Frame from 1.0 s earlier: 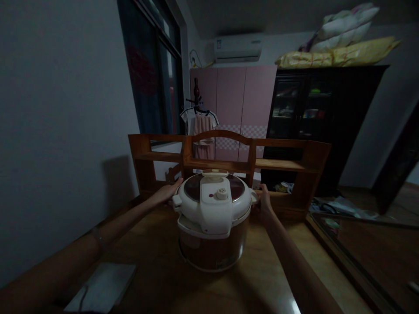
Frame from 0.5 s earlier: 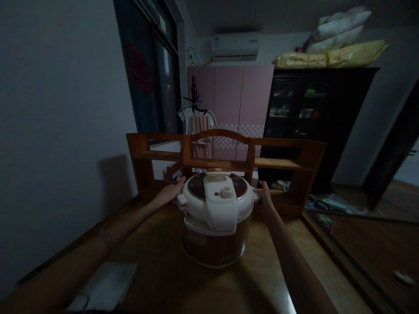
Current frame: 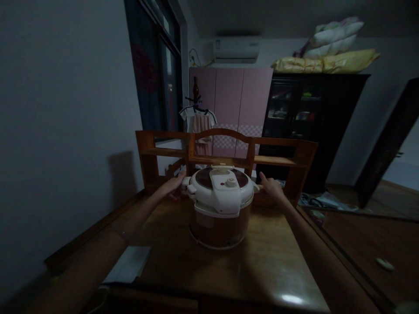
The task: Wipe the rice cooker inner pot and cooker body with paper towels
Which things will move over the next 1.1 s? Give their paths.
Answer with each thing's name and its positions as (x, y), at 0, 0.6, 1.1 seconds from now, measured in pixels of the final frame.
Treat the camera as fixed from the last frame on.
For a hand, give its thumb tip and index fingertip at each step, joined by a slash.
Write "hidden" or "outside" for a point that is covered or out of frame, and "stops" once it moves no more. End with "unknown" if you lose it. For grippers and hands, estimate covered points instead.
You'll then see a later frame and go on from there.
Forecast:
left hand: (186, 171)/(185, 189) (190, 178)/(185, 180) (182, 173)/(187, 175)
right hand: (258, 173)/(258, 185) (211, 161)/(217, 163) (208, 167)/(215, 167)

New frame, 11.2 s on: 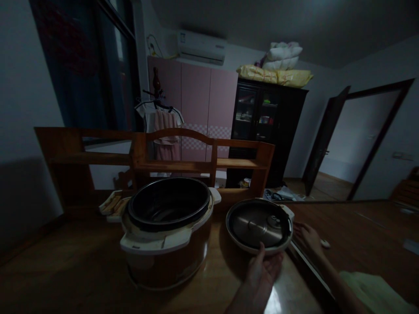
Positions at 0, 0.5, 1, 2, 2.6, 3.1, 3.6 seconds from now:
brown and white rice cooker body: (168, 249) (168, 249) (168, 249) (168, 249) (169, 251) (188, 244) (185, 249)
black inner pot: (170, 203) (170, 203) (170, 203) (170, 203) (173, 206) (192, 200) (190, 204)
right hand: (297, 227)/(293, 226) (298, 246)/(296, 237) (302, 247)/(296, 238) (220, 191)/(219, 201) (218, 187)/(212, 197) (235, 184)/(229, 194) (235, 189)/(229, 198)

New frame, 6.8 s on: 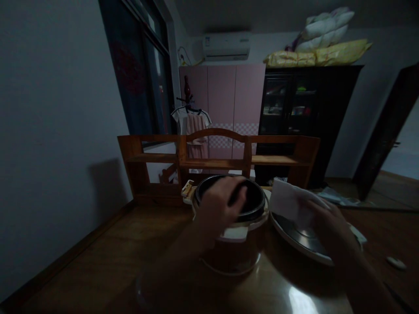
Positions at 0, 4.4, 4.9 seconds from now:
black inner pot: (242, 197) (149, 229) (146, 227)
white paper towel: (293, 203) (160, 258) (230, 264)
left hand: (244, 191)/(248, 182) (143, 201)/(132, 206) (178, 176)/(177, 190)
right hand: (303, 197)/(294, 191) (173, 229)/(172, 231) unknown

